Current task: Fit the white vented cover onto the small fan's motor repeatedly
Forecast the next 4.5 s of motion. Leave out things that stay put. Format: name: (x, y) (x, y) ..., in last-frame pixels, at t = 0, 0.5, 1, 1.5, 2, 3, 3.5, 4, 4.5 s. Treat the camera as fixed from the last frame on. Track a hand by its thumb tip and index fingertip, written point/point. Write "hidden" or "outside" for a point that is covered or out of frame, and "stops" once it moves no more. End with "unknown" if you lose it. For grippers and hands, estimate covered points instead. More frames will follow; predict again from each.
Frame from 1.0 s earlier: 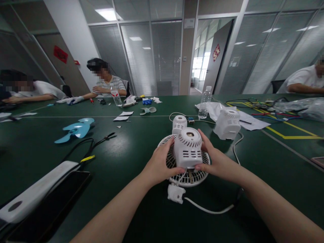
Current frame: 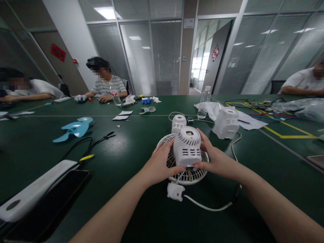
small white fan with grille and motor: (182, 171) (182, 172) (188, 178) (248, 177) (261, 168) (261, 168) (261, 168) (261, 168) (253, 165)
white vented motor cover: (188, 146) (188, 147) (201, 153) (265, 155) (277, 152) (269, 92) (234, 104) (233, 110) (233, 110)
left hand: (182, 167)/(176, 139) (175, 156)/(169, 136) (157, 147)/(157, 140) (162, 156)/(162, 146) stops
right hand: (193, 165)/(198, 127) (191, 170)/(196, 130) (207, 175)/(203, 139) (264, 167)/(266, 147) (285, 157)/(316, 137) (251, 106)/(281, 76) (229, 105)/(241, 94) (275, 105)/(279, 98) (274, 171)/(266, 151)

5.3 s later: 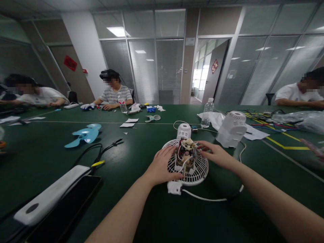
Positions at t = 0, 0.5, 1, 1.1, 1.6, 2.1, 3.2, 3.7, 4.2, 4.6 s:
small white fan with grille and motor: (185, 162) (186, 161) (187, 160) (188, 161) (191, 162) (191, 167) (192, 169) stops
white vented motor cover: (184, 132) (184, 131) (202, 125) (210, 125) (199, 139) (193, 145) (192, 145) (192, 146) (190, 147) (189, 148)
right hand: (199, 152)/(194, 143) (182, 138)/(185, 125) (202, 130)/(211, 120) (212, 131)/(220, 121) (207, 146)/(214, 129) (200, 153)/(205, 134) (195, 158)/(202, 135) (195, 159)/(201, 135) (194, 162)/(199, 138) (193, 162)/(198, 138)

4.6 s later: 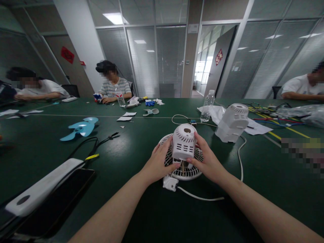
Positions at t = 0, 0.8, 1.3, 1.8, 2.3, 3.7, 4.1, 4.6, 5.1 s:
left hand: (179, 163)/(172, 137) (179, 163)/(171, 135) (179, 163)/(172, 136) (179, 164)/(171, 136) (179, 166)/(172, 136) (179, 162)/(169, 135) (179, 161)/(170, 135) (177, 159)/(167, 134) (177, 159)/(166, 134)
right hand: (188, 157)/(193, 131) (190, 153)/(200, 128) (191, 151)/(199, 128) (189, 161)/(192, 134) (188, 161)/(193, 135) (190, 160)/(193, 132) (190, 163)/(193, 132) (191, 161)/(192, 133) (191, 157)/(196, 131)

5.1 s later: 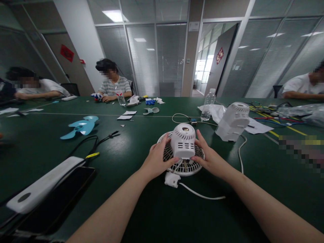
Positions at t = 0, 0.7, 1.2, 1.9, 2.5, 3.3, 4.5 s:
left hand: (177, 157)/(167, 132) (178, 160)/(168, 132) (176, 157)/(170, 133) (178, 160)/(170, 134) (176, 162)/(164, 134) (170, 153)/(161, 136) (169, 150)/(161, 135)
right hand: (192, 156)/(197, 129) (192, 159)/(197, 130) (191, 156)/(197, 129) (191, 157)/(197, 129) (191, 159)/(197, 130) (191, 167)/(191, 139) (188, 164)/(188, 143)

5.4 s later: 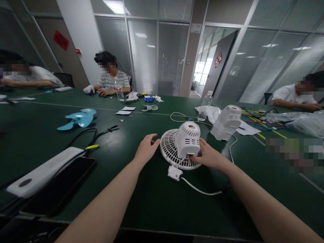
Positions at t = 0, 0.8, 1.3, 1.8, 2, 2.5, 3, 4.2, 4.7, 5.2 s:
small white fan with grille and motor: (180, 154) (238, 168) (248, 165) (248, 162) (248, 162) (248, 162) (248, 162) (248, 162) (248, 162) (252, 161)
white vented motor cover: (232, 115) (232, 115) (232, 115) (232, 115) (232, 115) (232, 115) (232, 115) (181, 114) (174, 110) (174, 110)
white vented motor cover: (188, 139) (260, 157) (266, 155) (266, 152) (266, 151) (277, 129) (240, 98) (183, 106) (176, 103) (176, 103)
stack of white vented covers: (224, 129) (224, 129) (224, 129) (224, 129) (224, 129) (224, 129) (224, 129) (176, 126) (170, 121) (170, 121)
left hand: (159, 139)/(157, 134) (160, 143)/(160, 139) stops
right hand: (189, 156)/(189, 139) (260, 174)/(252, 162) (265, 171)/(261, 161) unknown

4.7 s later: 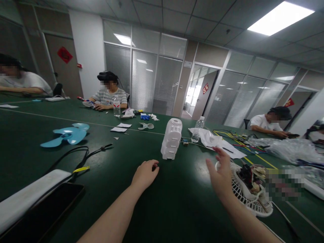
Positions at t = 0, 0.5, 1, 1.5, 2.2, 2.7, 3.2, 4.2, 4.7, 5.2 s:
small white fan with grille and motor: (248, 187) (243, 187) (196, 184) (170, 180) (171, 179) (170, 179) (171, 179) (178, 189) (178, 190) hidden
white vented motor cover: (174, 128) (174, 128) (174, 128) (174, 128) (173, 126) (177, 124) (177, 134) (177, 162) stops
left hand: (158, 167)/(159, 162) (157, 168)/(158, 163) (160, 166)/(161, 163) (157, 161)/(156, 155) (158, 162)/(157, 155) (157, 160)/(157, 153) (157, 159)/(158, 154) (174, 177)/(168, 151) (175, 181)/(166, 150) unknown
right hand: (208, 158)/(215, 147) (263, 188)/(257, 183) (211, 183)/(205, 176) (188, 168)/(184, 164) (172, 132)/(177, 119) (176, 128)/(182, 117) unknown

